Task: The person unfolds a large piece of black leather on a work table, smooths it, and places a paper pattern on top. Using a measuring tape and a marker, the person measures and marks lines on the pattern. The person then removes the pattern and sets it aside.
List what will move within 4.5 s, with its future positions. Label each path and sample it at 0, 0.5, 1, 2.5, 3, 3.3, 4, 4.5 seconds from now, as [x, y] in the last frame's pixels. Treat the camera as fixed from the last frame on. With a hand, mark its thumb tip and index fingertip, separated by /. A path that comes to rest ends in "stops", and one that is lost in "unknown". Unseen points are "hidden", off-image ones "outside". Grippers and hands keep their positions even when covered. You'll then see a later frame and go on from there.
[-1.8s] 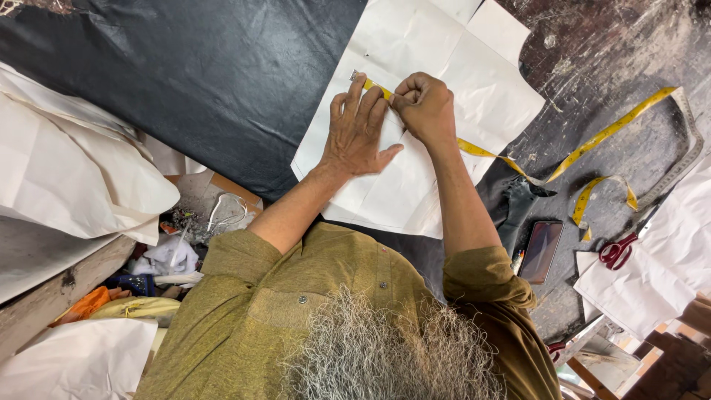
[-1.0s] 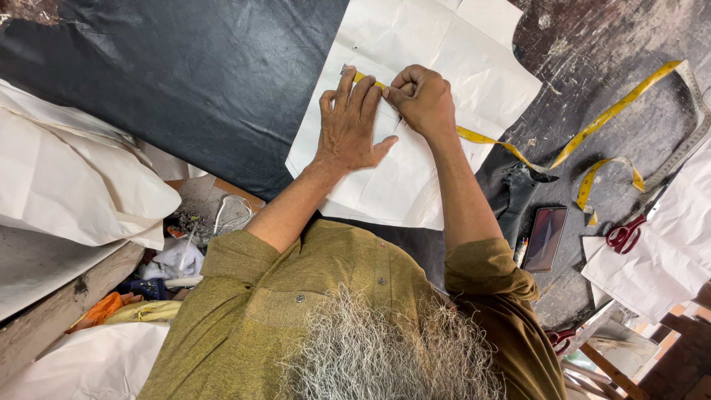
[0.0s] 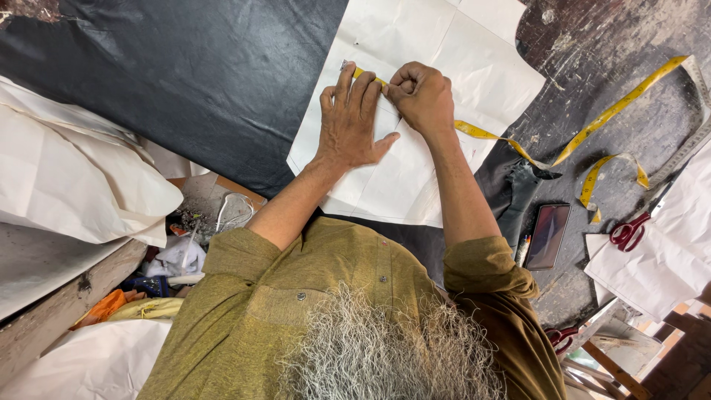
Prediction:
yellow measuring tape: [474, 131] [420, 107] [439, 126] [431, 115] stops
left hand: [394, 137]/[375, 83] [392, 136]/[374, 88] [385, 133]/[370, 90] [380, 120]/[366, 78] [383, 122]/[363, 79] [380, 121]/[358, 81] stops
right hand: [387, 88]/[396, 88] [451, 124]/[457, 115] [490, 155]/[490, 153] [476, 140]/[479, 139] [475, 142]/[480, 140] [476, 142]/[480, 142] [480, 145]/[483, 146] [481, 146]/[485, 147]

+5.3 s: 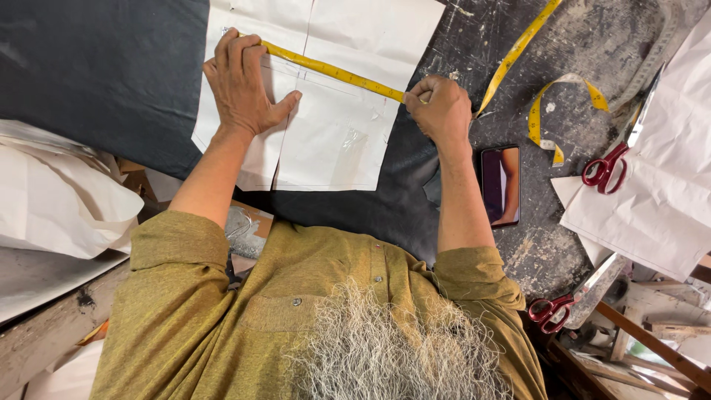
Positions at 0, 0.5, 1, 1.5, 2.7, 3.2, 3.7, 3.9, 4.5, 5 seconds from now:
left hand: [297, 91]/[262, 51] [300, 88]/[264, 48] [297, 84]/[265, 45] [297, 87]/[265, 54] [299, 84]/[266, 49] [300, 83]/[267, 49] [294, 76]/[266, 50] [284, 73]/[264, 51] [276, 72]/[264, 50] [272, 84]/[273, 58]

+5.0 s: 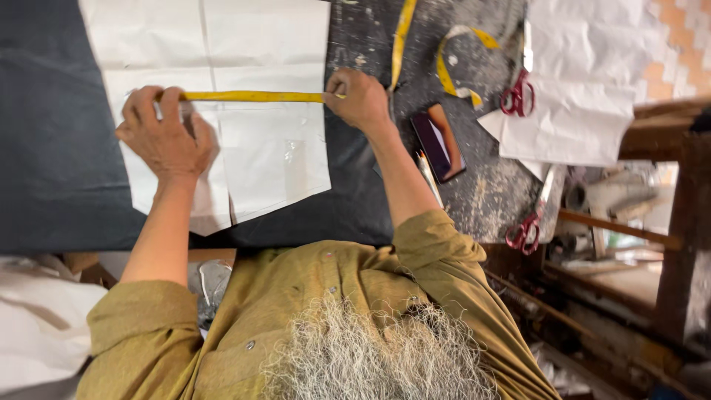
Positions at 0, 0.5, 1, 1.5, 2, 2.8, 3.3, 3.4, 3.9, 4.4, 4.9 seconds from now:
yellow measuring tape: [267, 97] [260, 92] [261, 91] [309, 97] [316, 109] [321, 102] [319, 109] [320, 108] [313, 100] [298, 94] [280, 89]
taped bundle of marker pens: [428, 176] [428, 176] [428, 176] [428, 176] [428, 176] [428, 176] [435, 184] [443, 192] [475, 181] [215, 86] [185, 85]
left hand: [189, 124]/[180, 99] [197, 114]/[165, 82] [207, 128]/[173, 86] [183, 123]/[177, 103] [169, 148]/[150, 126] [175, 158]/[150, 119] [163, 160]/[159, 124] [172, 160]/[165, 119] [178, 159]/[165, 111] [188, 146]/[158, 109] [191, 147]/[168, 117]
right hand: [326, 96]/[333, 91] [324, 93]/[331, 89] [322, 89]/[333, 81] [207, 109]/[183, 93] [181, 100]/[179, 96] [169, 110]/[173, 100] [429, 195]/[439, 187] [445, 213]/[460, 205] [495, 172]/[492, 171] [200, 94]/[206, 84] [162, 92]/[166, 84]

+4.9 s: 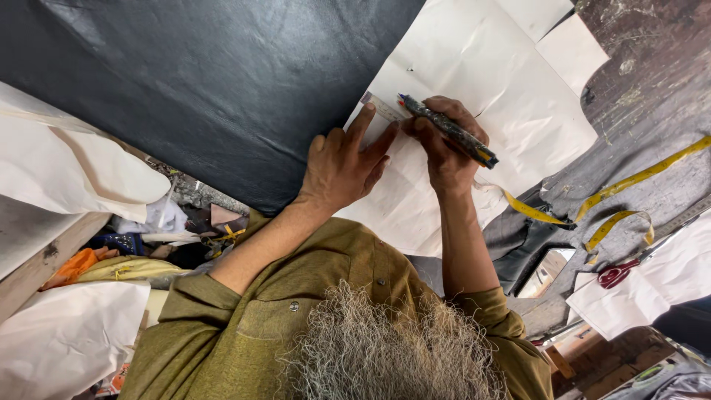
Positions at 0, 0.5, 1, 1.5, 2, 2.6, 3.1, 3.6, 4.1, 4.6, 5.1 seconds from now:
taped bundle of marker pens: [448, 130] [441, 133] [436, 115] [423, 60] [419, 65] [418, 74] [440, 79] [453, 108] [457, 111] [456, 112] [451, 122]
right hand: [423, 120]/[426, 108] [408, 121]/[421, 109] [402, 110]/[408, 94] [384, 81]/[394, 66] [383, 83]/[395, 73] [389, 85]/[395, 79] [402, 92]/[409, 82] [414, 105]/[428, 91] [421, 104]/[437, 91] [421, 109]/[436, 94] [415, 121]/[430, 106]

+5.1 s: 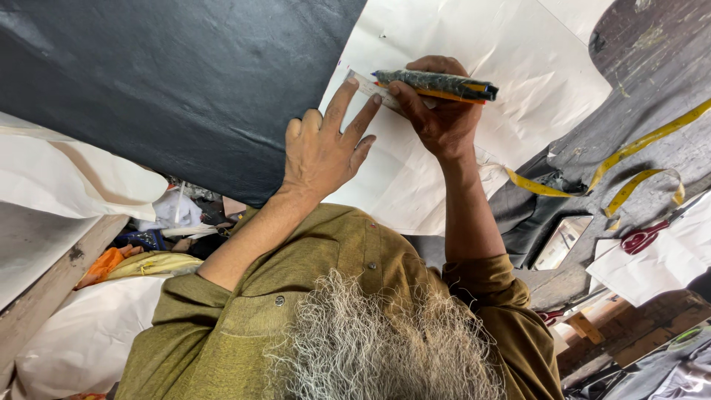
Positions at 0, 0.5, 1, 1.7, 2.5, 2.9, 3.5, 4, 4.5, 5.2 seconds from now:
yellow measuring tape: [530, 186] [529, 186] [528, 185] [527, 183] [534, 186] [530, 184] [546, 184] [551, 193] [527, 191] [527, 190]
taped bundle of marker pens: [435, 86] [426, 86] [429, 83] [431, 80] [438, 135] [434, 138] [462, 128] [499, 146] [473, 114] [457, 107]
left hand: [369, 138]/[375, 98] [368, 137]/[379, 101] [366, 130]/[380, 96] [367, 128]/[379, 93] [366, 127]/[376, 89] [365, 126]/[375, 91] [368, 124]/[374, 86] [365, 127]/[371, 89] [364, 125]/[368, 88] [364, 125]/[374, 83]
right hand: [396, 88]/[411, 70] [387, 90]/[401, 74] [391, 83]/[406, 68] [400, 80]/[415, 65] [444, 137]/[454, 122] [442, 140]/[442, 120] [469, 140]/[472, 120] [464, 147]/[471, 142] [450, 132]/[442, 141] [443, 125]/[440, 137]

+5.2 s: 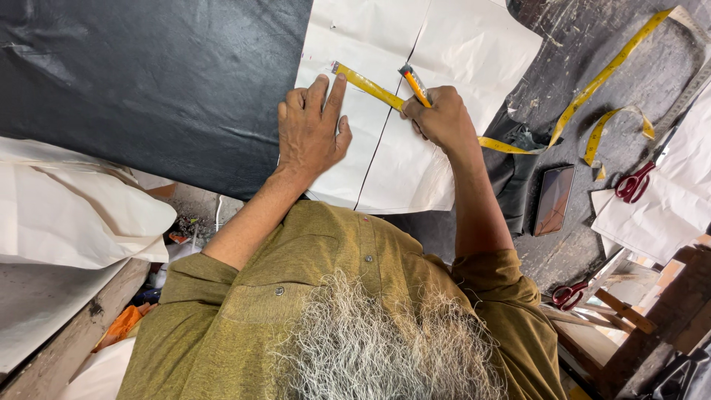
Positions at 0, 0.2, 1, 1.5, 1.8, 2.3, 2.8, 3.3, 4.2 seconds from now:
yellow measuring tape: [495, 146] [506, 144] [424, 118] stops
taped bundle of marker pens: [416, 87] [422, 96] [494, 127] stops
right hand: [407, 105]/[408, 118] [411, 115]/[426, 124] [480, 140]/[489, 139] [479, 140]/[492, 139] [478, 139]/[497, 130] [478, 137]/[487, 132] [475, 140]/[488, 128] [477, 140]/[490, 124] [477, 138]/[494, 135]

